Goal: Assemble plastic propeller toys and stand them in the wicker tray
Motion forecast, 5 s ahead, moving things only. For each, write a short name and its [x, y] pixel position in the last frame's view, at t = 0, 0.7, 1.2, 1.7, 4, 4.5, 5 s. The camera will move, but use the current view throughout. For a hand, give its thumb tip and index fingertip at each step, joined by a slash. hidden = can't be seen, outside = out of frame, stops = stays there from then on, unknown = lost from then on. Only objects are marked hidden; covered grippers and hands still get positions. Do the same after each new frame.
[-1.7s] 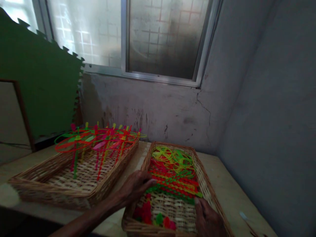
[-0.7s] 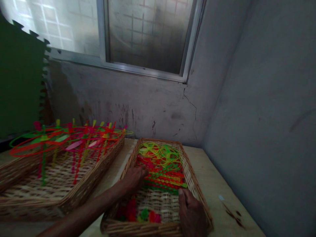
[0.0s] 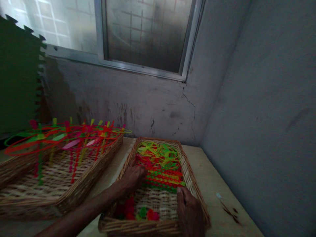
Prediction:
orange twisted plastic stick: hidden [175, 179] [179, 189] [179, 193] [180, 224] stops
left hand: [143, 177]/[142, 181] [150, 187]/[146, 191] [148, 199]/[149, 199] [140, 202]/[147, 199] [139, 203]/[149, 200] [130, 200]/[135, 205] [127, 205]/[134, 205]
right hand: [181, 189]/[176, 196] [178, 188]/[174, 194] [182, 186]/[180, 202] [186, 186]/[182, 200] [174, 186]/[174, 199] unknown

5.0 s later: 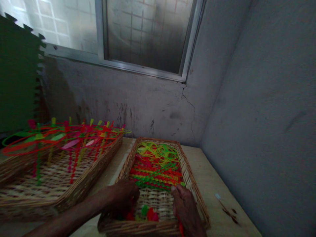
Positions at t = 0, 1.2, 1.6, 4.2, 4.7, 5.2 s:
orange twisted plastic stick: [181, 226] [163, 188] [154, 188] [138, 208] [165, 190] [179, 181]
small green plastic slider: [144, 211] [151, 183] hidden hidden hidden hidden
left hand: [126, 205]/[134, 206] [150, 181]/[149, 181] [144, 188]/[143, 191] [147, 180]/[144, 188] [145, 154]/[145, 157] [144, 155]/[147, 156]
right hand: [174, 186]/[174, 198] [161, 190]/[160, 189] [148, 196]/[150, 191] unknown

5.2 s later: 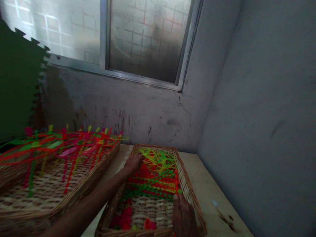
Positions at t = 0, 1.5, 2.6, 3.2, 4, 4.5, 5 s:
orange twisted plastic stick: [176, 188] [181, 192] [156, 196] [155, 194] [156, 203] [153, 207] [152, 180]
yellow ring propeller: [150, 156] [159, 190] [149, 178] [149, 177] [152, 184] [148, 197] [137, 148]
left hand: [142, 162]/[144, 163] [145, 179]/[144, 182] [142, 179]/[142, 182] [142, 183]/[143, 186] [145, 199]/[149, 198] [152, 185]/[152, 183] [138, 136]/[135, 140]
right hand: [179, 211]/[174, 198] [179, 193]/[175, 205] [158, 205]/[153, 222] [158, 203]/[154, 216] [154, 211]/[153, 222] unknown

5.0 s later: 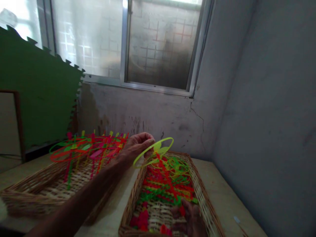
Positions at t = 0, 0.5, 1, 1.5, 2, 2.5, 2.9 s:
orange twisted plastic stick: [169, 183] [164, 172] [165, 185] [169, 186] [170, 186] [166, 181] [178, 191]
yellow ring propeller: [155, 152] [161, 163] [165, 183] [169, 186] [169, 198] [166, 200] [171, 181]
left hand: [156, 141]/[153, 145] [161, 147]/[158, 149] [170, 162]/[166, 164] [176, 164]/[172, 167] [176, 163]/[171, 165] [169, 154]/[164, 156] [167, 161]/[164, 163]

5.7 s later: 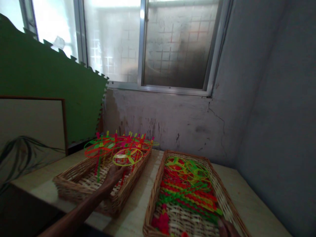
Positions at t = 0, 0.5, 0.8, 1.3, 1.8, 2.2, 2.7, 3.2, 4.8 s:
orange twisted plastic stick: [123, 177] [125, 175] [128, 169] stops
green twisted plastic stick: hidden hidden hidden hidden [198, 202] [199, 203] [209, 204] [214, 203] [226, 203]
left hand: [132, 165]/[130, 169] [133, 164]/[131, 171] [127, 173]/[124, 171] [172, 188]/[173, 192] [179, 195]/[181, 192] [175, 196]/[178, 193] [181, 196]/[182, 199] [183, 181]/[182, 184] unknown

